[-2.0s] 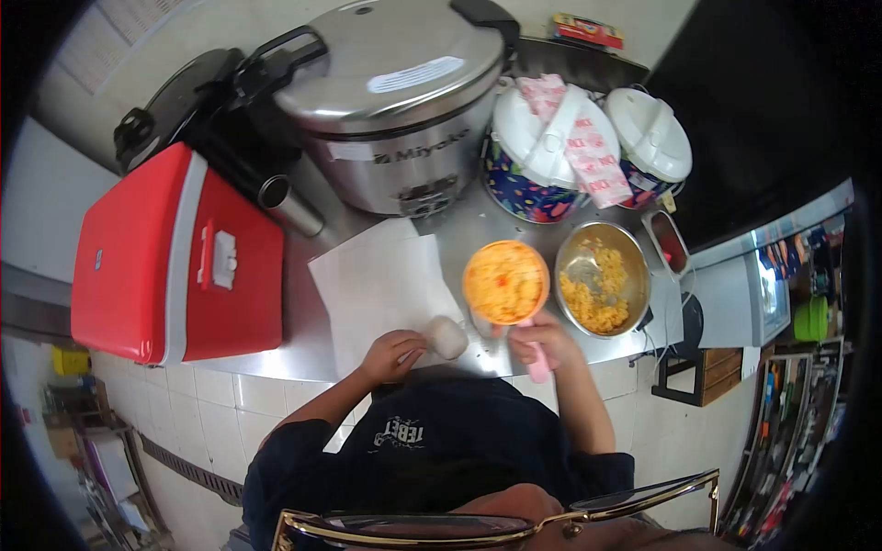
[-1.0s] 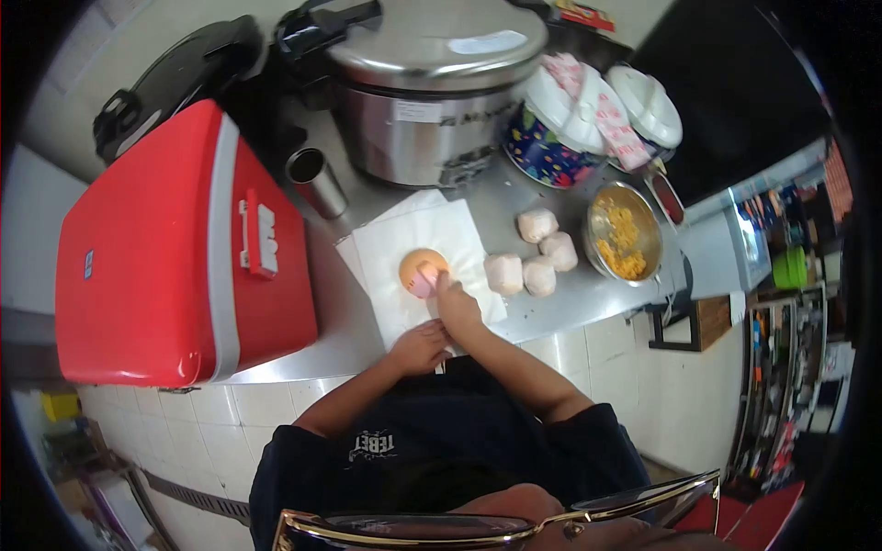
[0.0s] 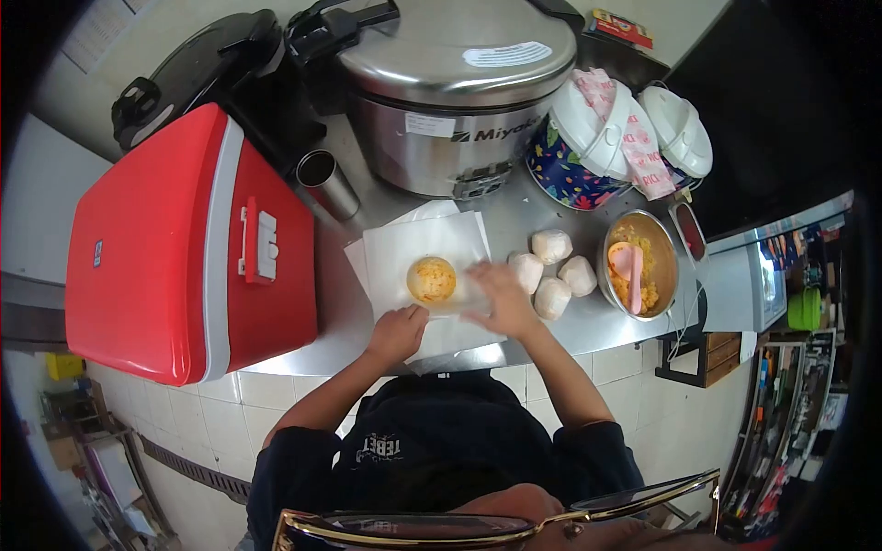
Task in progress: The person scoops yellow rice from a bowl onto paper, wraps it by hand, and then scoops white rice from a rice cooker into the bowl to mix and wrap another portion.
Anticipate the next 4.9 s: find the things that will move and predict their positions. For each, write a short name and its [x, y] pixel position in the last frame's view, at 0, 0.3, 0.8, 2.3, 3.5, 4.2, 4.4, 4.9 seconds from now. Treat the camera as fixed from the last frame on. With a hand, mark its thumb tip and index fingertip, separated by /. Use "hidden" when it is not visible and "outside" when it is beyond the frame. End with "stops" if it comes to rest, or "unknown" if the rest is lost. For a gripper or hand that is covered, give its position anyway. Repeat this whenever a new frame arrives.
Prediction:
rice portion in white paper: [431, 280] [429, 289] [435, 289] [433, 297] [436, 291] [451, 291] [458, 310] [483, 325]
left hand: [426, 326]/[423, 319] [385, 337]/[382, 332] [407, 301]/[404, 280] [401, 315]/[407, 307] [420, 303]/[419, 298] [439, 285]/[431, 268] [453, 297]/[445, 270] [483, 312]/[489, 285]
right hand: [479, 298]/[477, 265] [486, 325]/[472, 315] [468, 265]/[470, 246] [467, 310]/[460, 301] [448, 287]/[457, 282] [447, 279]/[464, 273] [461, 288]/[470, 288] [529, 288]/[551, 272]

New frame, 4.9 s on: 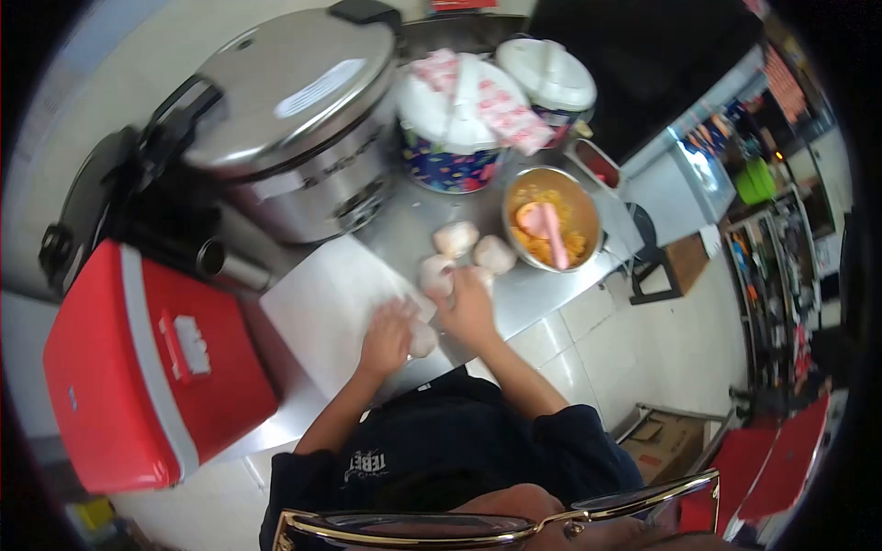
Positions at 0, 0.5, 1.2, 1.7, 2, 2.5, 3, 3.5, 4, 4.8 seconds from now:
pink-handled scoop with orange cup: [540, 225] [549, 198] [544, 212] [549, 208] [546, 228] [551, 216] [545, 206] [346, 344] [332, 313] [545, 214]
left hand: [408, 328]/[403, 301] [511, 204]/[505, 186] [509, 189]/[504, 180] [497, 194]/[514, 184] [513, 186]/[524, 176] [521, 191]/[532, 180] [471, 238]/[473, 224] [384, 390]/[382, 369] [383, 390]/[383, 365] [363, 374]/[360, 363]
right hand: [438, 290]/[455, 266] [569, 214]/[552, 193] [572, 235]/[564, 200] [577, 228]/[563, 209] [571, 250]/[563, 213] [569, 239]/[564, 209] [565, 234]/[549, 231] [375, 357]/[370, 358] [362, 328]/[363, 313] [546, 229]/[560, 206]

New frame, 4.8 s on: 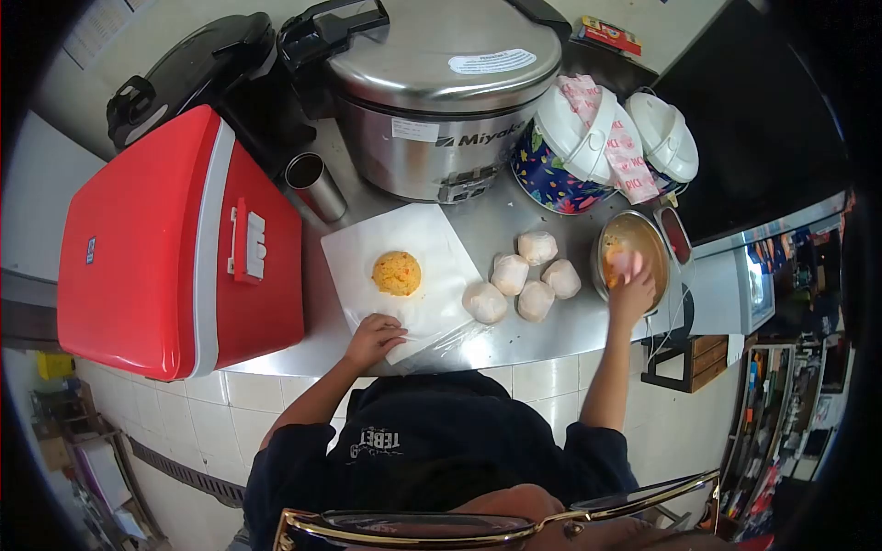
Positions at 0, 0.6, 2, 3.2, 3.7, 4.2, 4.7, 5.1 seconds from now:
rice portion in white paper: [397, 273] [398, 274] [403, 294] [412, 294] [407, 299] [408, 290] [405, 297] [433, 278]
left hand: [403, 340]/[404, 329] [400, 334]/[401, 328] [367, 333]/[367, 328] [383, 296]/[385, 279] [375, 321]/[376, 308] [376, 290]/[372, 272] [383, 309]/[381, 297] [419, 285]/[414, 268]
right hand: [618, 275]/[637, 260] [454, 301]/[458, 274] [456, 309]/[452, 308] [438, 299]/[434, 294] [439, 304]/[433, 296] [425, 274]/[427, 264] [422, 294]/[422, 287] [430, 260]/[426, 260]

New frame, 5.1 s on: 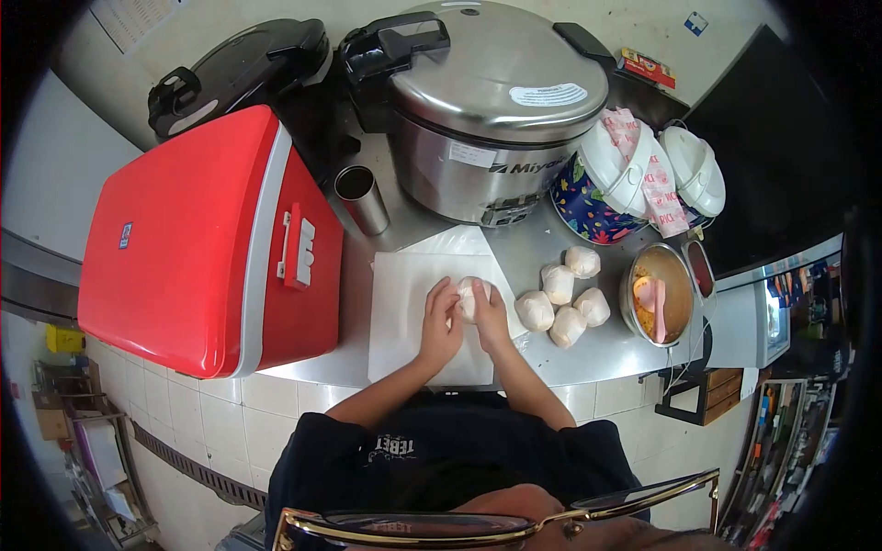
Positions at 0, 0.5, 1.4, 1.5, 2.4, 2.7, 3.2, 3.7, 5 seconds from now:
pink-handled scoop with orange cup: [649, 296] [649, 296] [649, 296] [652, 295] [652, 308] [653, 307] [656, 296] [632, 315] [640, 295]
steel mixing bowl: [657, 293] [657, 293] [657, 293] [657, 293] [661, 298] [670, 297] [673, 301] [681, 301] [683, 301]
rice portion in white paper: [470, 299] [483, 309] [506, 346] [508, 345] hidden hidden hidden hidden hidden
left hand: [461, 304]/[457, 288] [461, 296]/[460, 270] [501, 341]/[510, 320] [504, 348]/[515, 328] [641, 270]/[646, 250] [653, 274]/[660, 251] [655, 279]/[661, 257] [665, 277]/[669, 264] [651, 263]/[659, 262]
right hand: [471, 281]/[466, 281] [471, 295]/[488, 286] [585, 315]/[597, 309] [643, 318]/[654, 316] [674, 329]/[679, 304] [676, 335]/[678, 307] [676, 324]/[681, 304] [653, 342]/[666, 316] [662, 323]/[665, 303]

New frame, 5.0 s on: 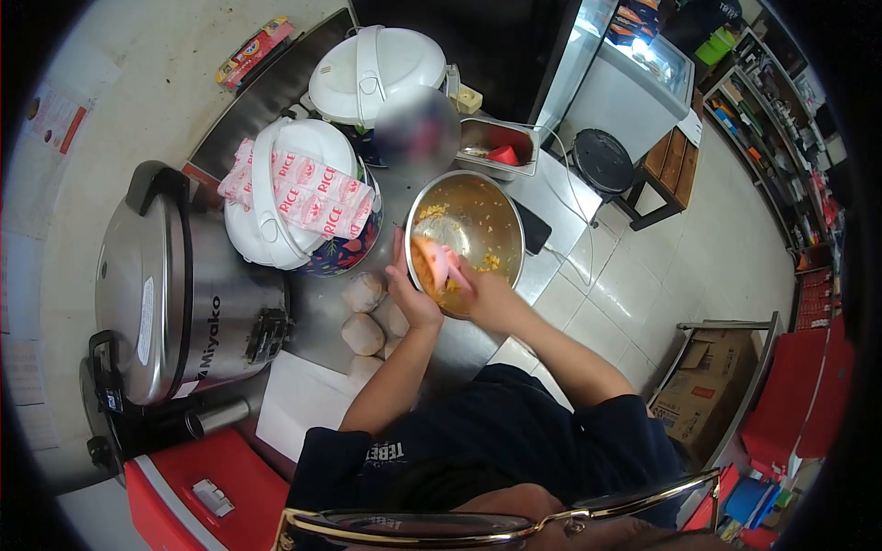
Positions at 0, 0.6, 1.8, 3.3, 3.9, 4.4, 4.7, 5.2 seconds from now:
pink-handled scoop with orange cup: [436, 263] [437, 256] [435, 271] [442, 238] [481, 231] [327, 435] [323, 424] [318, 421]
steel mixing bowl: [464, 244] [457, 239] [453, 238] [460, 236] [447, 242] stops
mound of yellow rice: hidden hidden hidden [433, 234] [468, 227] [313, 440] [310, 432] [310, 430]
left hand: [379, 264]/[405, 229] [369, 260]/[392, 229] [363, 265]/[389, 227] [387, 263]/[396, 231] [362, 299]/[363, 283] [365, 464]/[352, 451] [374, 471]/[357, 452] [379, 476]/[360, 455]
right hand: [468, 287]/[458, 256] [477, 285]/[467, 241] [477, 292]/[458, 250] [475, 267]/[461, 245] [518, 272]/[506, 262] [349, 446]/[348, 450] [338, 439]/[339, 436] [333, 431]/[325, 421]

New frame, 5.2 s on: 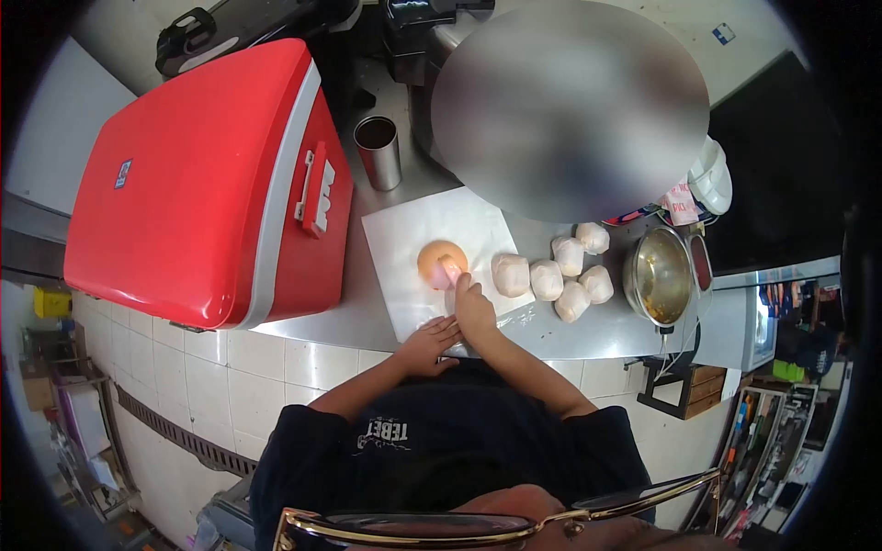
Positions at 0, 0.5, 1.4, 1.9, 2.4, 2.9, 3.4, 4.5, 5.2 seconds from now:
pink-handled scoop with orange cup: [444, 266] [631, 262] [650, 267] stops
left hand: [456, 359]/[464, 327] [465, 348]/[472, 335] outside outside outside outside outside outside outside
right hand: [461, 287]/[468, 273] [628, 294]/[639, 284] [638, 78]/[633, 76] [572, 41]/[563, 40] [572, 59]/[566, 61] [583, 57]/[577, 57] outside/[624, 3] [540, 47]/[529, 47] [636, 25]/[631, 21]

